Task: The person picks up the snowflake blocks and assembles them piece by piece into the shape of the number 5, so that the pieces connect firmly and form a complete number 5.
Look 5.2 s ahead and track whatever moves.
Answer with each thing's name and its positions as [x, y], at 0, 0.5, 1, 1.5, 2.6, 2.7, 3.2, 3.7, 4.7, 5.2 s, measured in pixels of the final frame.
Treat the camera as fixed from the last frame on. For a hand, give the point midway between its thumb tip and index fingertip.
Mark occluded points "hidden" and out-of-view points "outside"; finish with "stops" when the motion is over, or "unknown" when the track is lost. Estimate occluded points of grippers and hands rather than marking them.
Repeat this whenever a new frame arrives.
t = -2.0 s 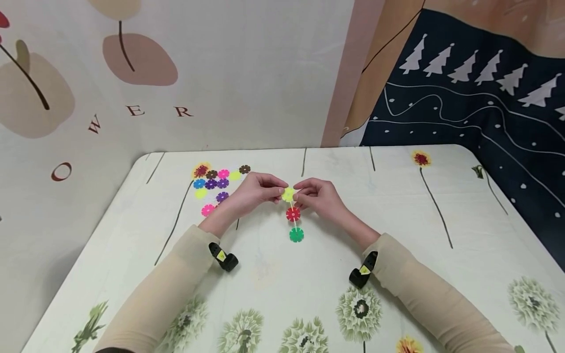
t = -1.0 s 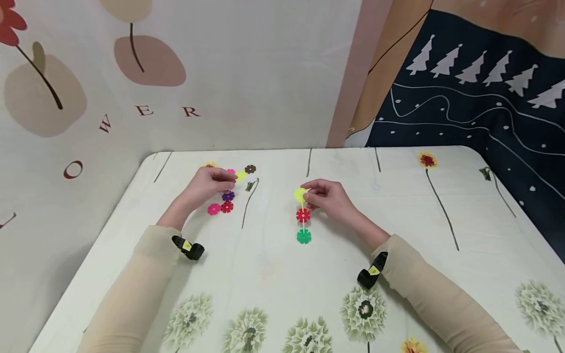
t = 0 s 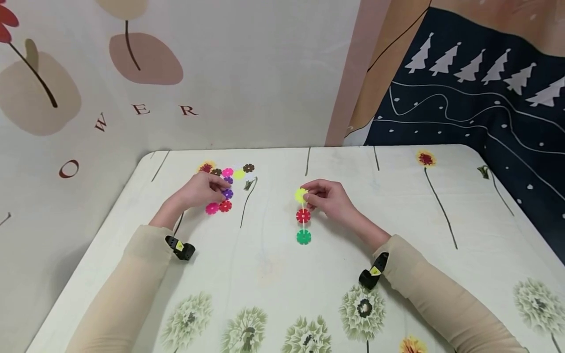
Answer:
purple snowflake block: [227, 194] [227, 194] [228, 193] [237, 192] [283, 195] [285, 194] [290, 194] stops
left hand: [219, 195] [219, 195] [219, 193] [228, 190] [273, 194] [274, 194] [280, 195] stops

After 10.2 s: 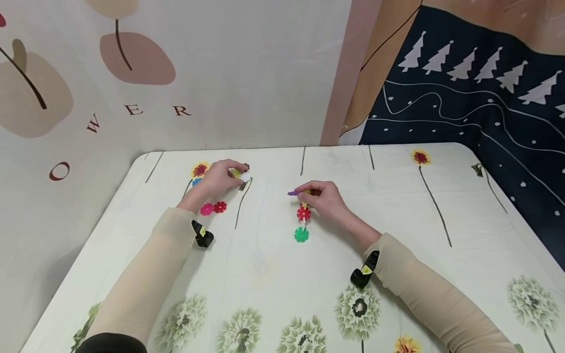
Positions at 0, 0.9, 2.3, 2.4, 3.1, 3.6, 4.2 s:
white snowflake block: [245, 177] [248, 179] [266, 193] [270, 193] [280, 192] [280, 193] [284, 193]
left hand: [237, 176] [239, 180] [259, 190] [264, 189] [272, 188] stops

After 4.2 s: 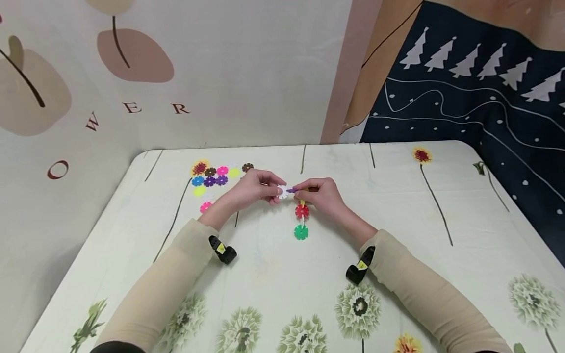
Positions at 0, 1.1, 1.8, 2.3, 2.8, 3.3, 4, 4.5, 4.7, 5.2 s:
left hand: [275, 189] [277, 188] [274, 188] [276, 189] [271, 189] [234, 186] [212, 204] stops

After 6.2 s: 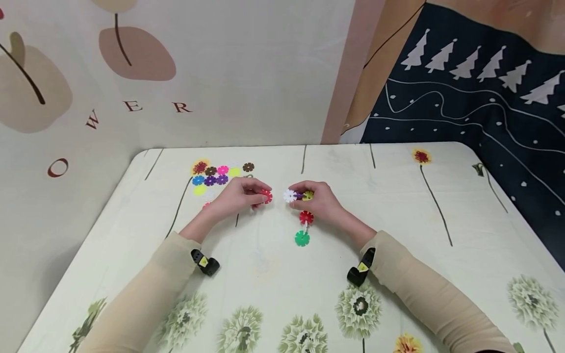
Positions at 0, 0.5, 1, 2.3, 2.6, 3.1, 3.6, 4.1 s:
red snowflake block: [267, 196] [276, 196] [278, 197] [280, 195] [282, 195] [284, 194] stops
left hand: [260, 195] [267, 196] [268, 199] [267, 198] [269, 197] [271, 196] [248, 192] [208, 196]

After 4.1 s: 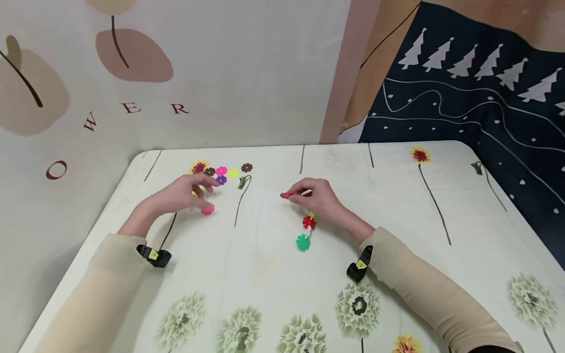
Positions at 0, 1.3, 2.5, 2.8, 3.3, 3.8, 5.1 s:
pink snowflake block: [207, 209] [207, 208] [244, 199] [262, 197] [273, 195] stops
left hand: [207, 197] [201, 211] [236, 198] [255, 196] [264, 192] stops

